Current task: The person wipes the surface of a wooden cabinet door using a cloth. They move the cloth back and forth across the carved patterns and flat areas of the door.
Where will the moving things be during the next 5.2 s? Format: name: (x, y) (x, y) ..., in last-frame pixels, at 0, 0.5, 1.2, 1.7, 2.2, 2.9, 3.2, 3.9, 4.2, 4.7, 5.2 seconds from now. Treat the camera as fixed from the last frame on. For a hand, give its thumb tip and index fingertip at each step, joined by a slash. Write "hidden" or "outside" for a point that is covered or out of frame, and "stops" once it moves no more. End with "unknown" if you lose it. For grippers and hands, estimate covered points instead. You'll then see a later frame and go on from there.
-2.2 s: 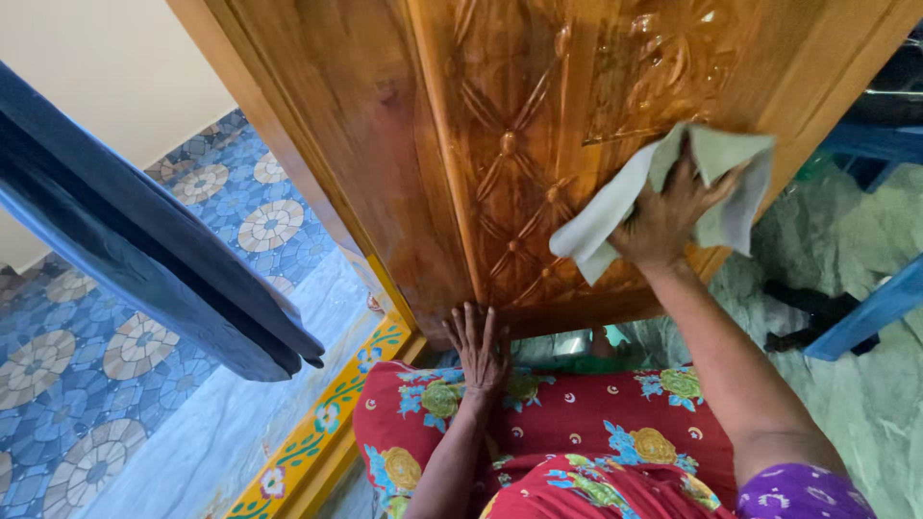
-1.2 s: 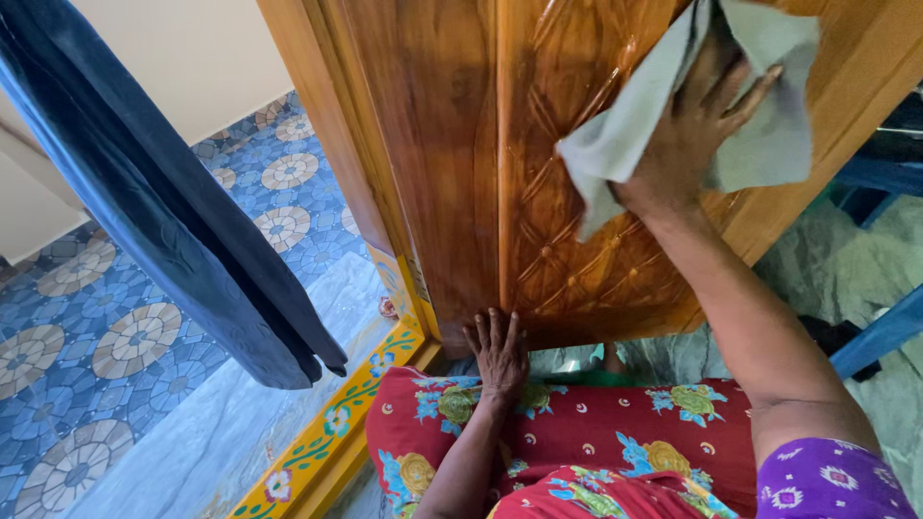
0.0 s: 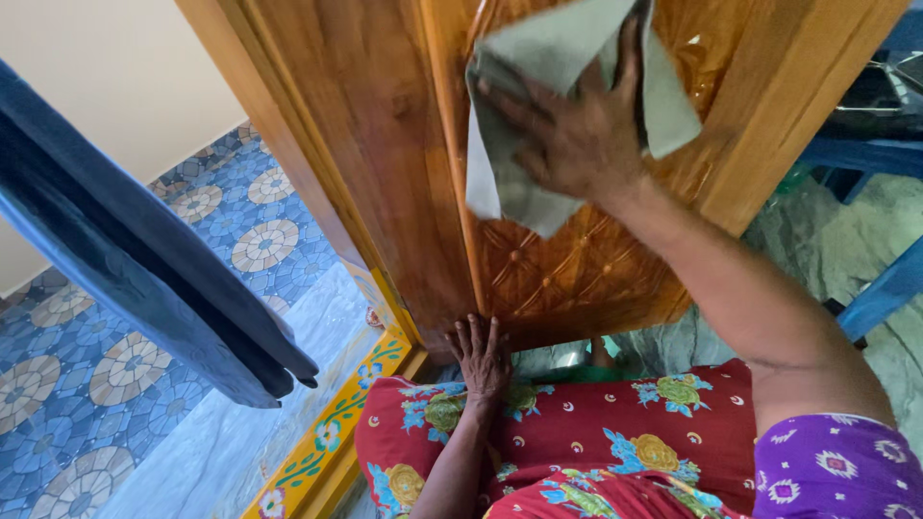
grey-green cleaning cloth: (574, 108) (721, 45) (636, 247) (706, 68) (634, 164) (565, 108) (529, 80) (614, 89) (667, 57) (617, 238) (677, 167)
left hand: (506, 340)/(492, 317) (503, 344)/(488, 322) (501, 340)/(486, 320) (504, 341)/(491, 321) (506, 341)/(494, 319) (503, 339)/(493, 318) (504, 338)/(494, 318) (502, 340)/(490, 320) (499, 342)/(485, 323) (501, 339)/(486, 318) (483, 349)/(462, 323)
right hand: (520, 154)/(494, 93) (686, 22)/outside (598, 270)/(593, 234) (627, 59)/outside (577, 206)/(562, 152) unknown

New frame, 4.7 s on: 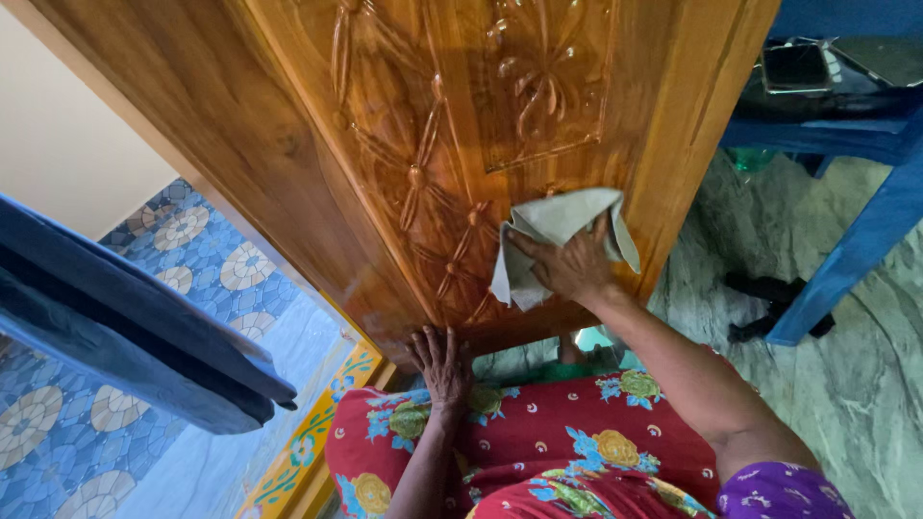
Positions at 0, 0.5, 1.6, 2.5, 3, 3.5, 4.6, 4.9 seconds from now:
grey-green cleaning cloth: (562, 242) (606, 171) (477, 113) (569, 216) (616, 164) (529, 119) (484, 167) (469, 118)
left hand: (467, 346)/(450, 327) (445, 360)/(422, 336) (446, 362)/(424, 339) (448, 358)/(423, 337) (447, 359)/(423, 337) (445, 362)/(422, 341) (543, 160)/(530, 105) (543, 101)/(522, 41)
right hand: (531, 276)/(507, 230) (550, 189)/(566, 144) (436, 154)/(380, 80) (526, 231)/(534, 193) (556, 173)/(585, 118) (424, 153)/(452, 34) (587, 199)/(581, 149) (573, 315)/(537, 318)

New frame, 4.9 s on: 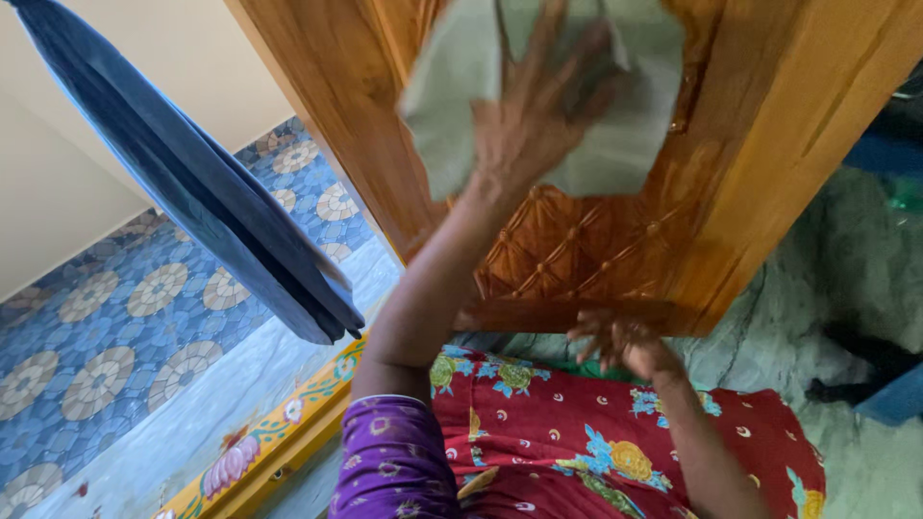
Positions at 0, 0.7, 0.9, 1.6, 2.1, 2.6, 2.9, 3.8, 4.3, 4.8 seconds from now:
grey-green cleaning cloth: (541, 89) (514, 193) (563, 148) (656, 83) (546, 83) (441, 83) (484, 171) (586, 168) (646, 167) (641, 36)
left hand: (624, 84)/(610, 15) (584, 192)/(546, 170) (635, 160)/(612, 126) (730, 99)/(749, 40) unknown
right hand: (616, 323)/(579, 315) (658, 327)/(620, 333) (660, 326)/(622, 332) (659, 327)/(620, 334) (654, 327)/(615, 334) (654, 330)/(616, 337) (649, 333)/(611, 340) (656, 336)/(616, 343) stops

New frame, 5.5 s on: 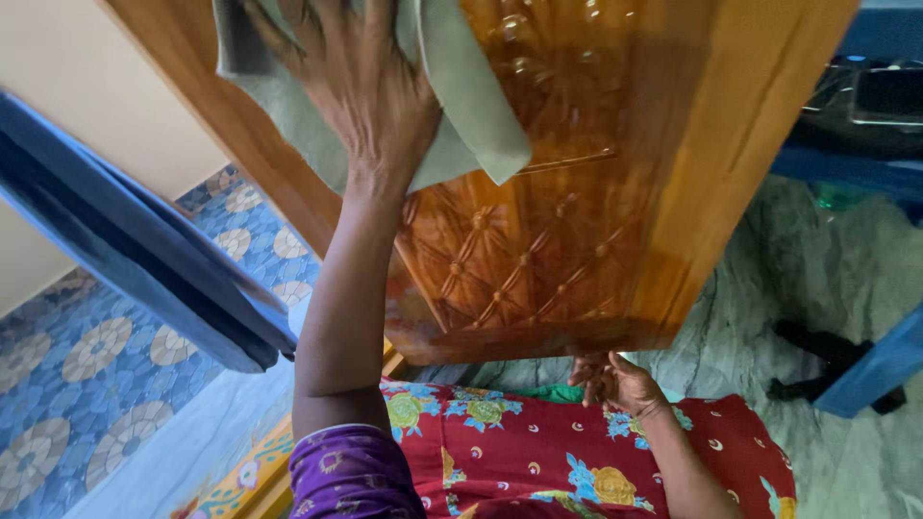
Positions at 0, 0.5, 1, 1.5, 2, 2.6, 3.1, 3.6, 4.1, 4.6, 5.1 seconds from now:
grey-green cleaning cloth: (372, 72) (494, 130) (603, 48) (599, 110) outside (704, 37) (738, 100) (747, 1) (538, 133) (460, 42) (505, 163)
left hand: (424, 25)/outside (573, 125)/(537, 107) (710, 17)/outside (654, 104)/(702, 48) outside (769, 39)/outside (780, 150)/(855, 57) (788, 5)/outside (567, 143)/(572, 67) (445, 35)/outside (487, 183)/(485, 141)
right hand: (616, 348)/(578, 359) (617, 348)/(579, 359) (625, 358)/(585, 373) (745, 145)/(698, 109) (690, 3)/outside (749, 60)/outside (742, 134)/(830, 80) (757, 29)/outside (546, 151)/(578, 84) (486, 55)/outside (506, 196)/(503, 148)

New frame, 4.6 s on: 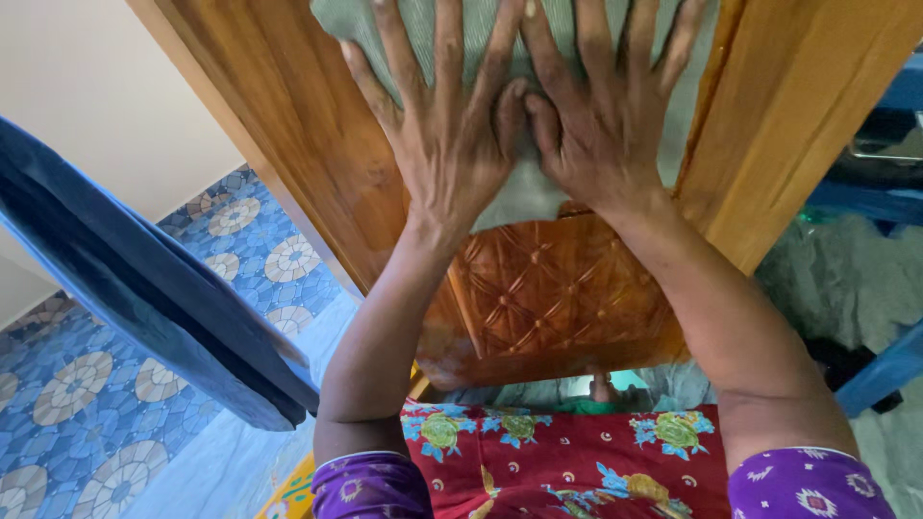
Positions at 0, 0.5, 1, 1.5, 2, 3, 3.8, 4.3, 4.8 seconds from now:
grey-green cleaning cloth: (522, 79) (537, 185) (550, 291) (592, 250) (610, 289) (506, 234) (593, 103) (571, 79) (482, 137)
left hand: (511, 73)/(511, 2) (519, 203)/(521, 165) (542, 308)/(545, 281) (591, 261)/(600, 229) (594, 308)/(610, 274) (489, 253)/(466, 216) (626, 117)/(620, 47) (595, 78)/(567, 4) (480, 125)/(451, 73)
right hand: (541, 90)/(531, 9) (534, 215)/(534, 170) (556, 306)/(554, 279) (598, 260)/(607, 224) (604, 301)/(616, 274) (496, 244)/(480, 212) (613, 112)/(635, 41) (584, 64)/outside (480, 136)/(480, 75)

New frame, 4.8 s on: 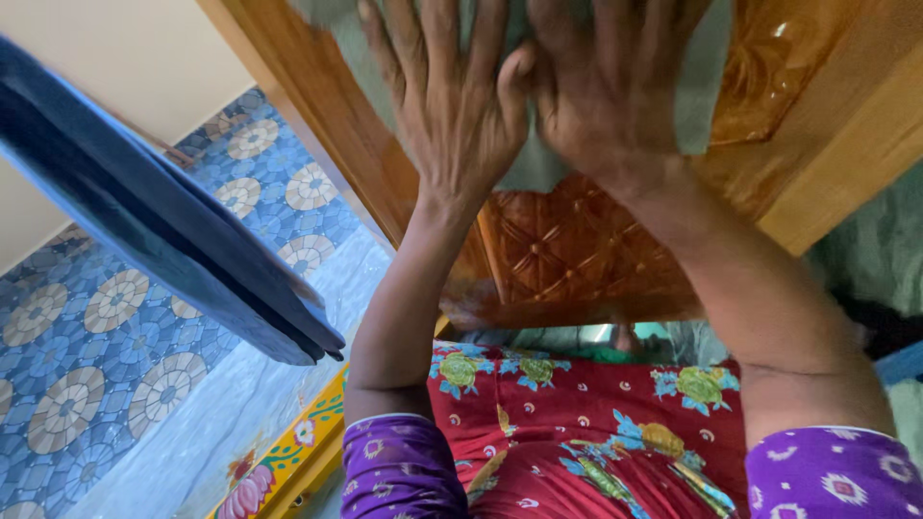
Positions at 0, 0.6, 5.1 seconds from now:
grey-green cleaning cloth: (526, 65) (542, 260) (630, 25)
left hand: (525, 48)/outside (541, 277)/(529, 254) (605, 42)/outside
right hand: (524, 63)/outside (540, 274)/(538, 240) (592, 41)/outside

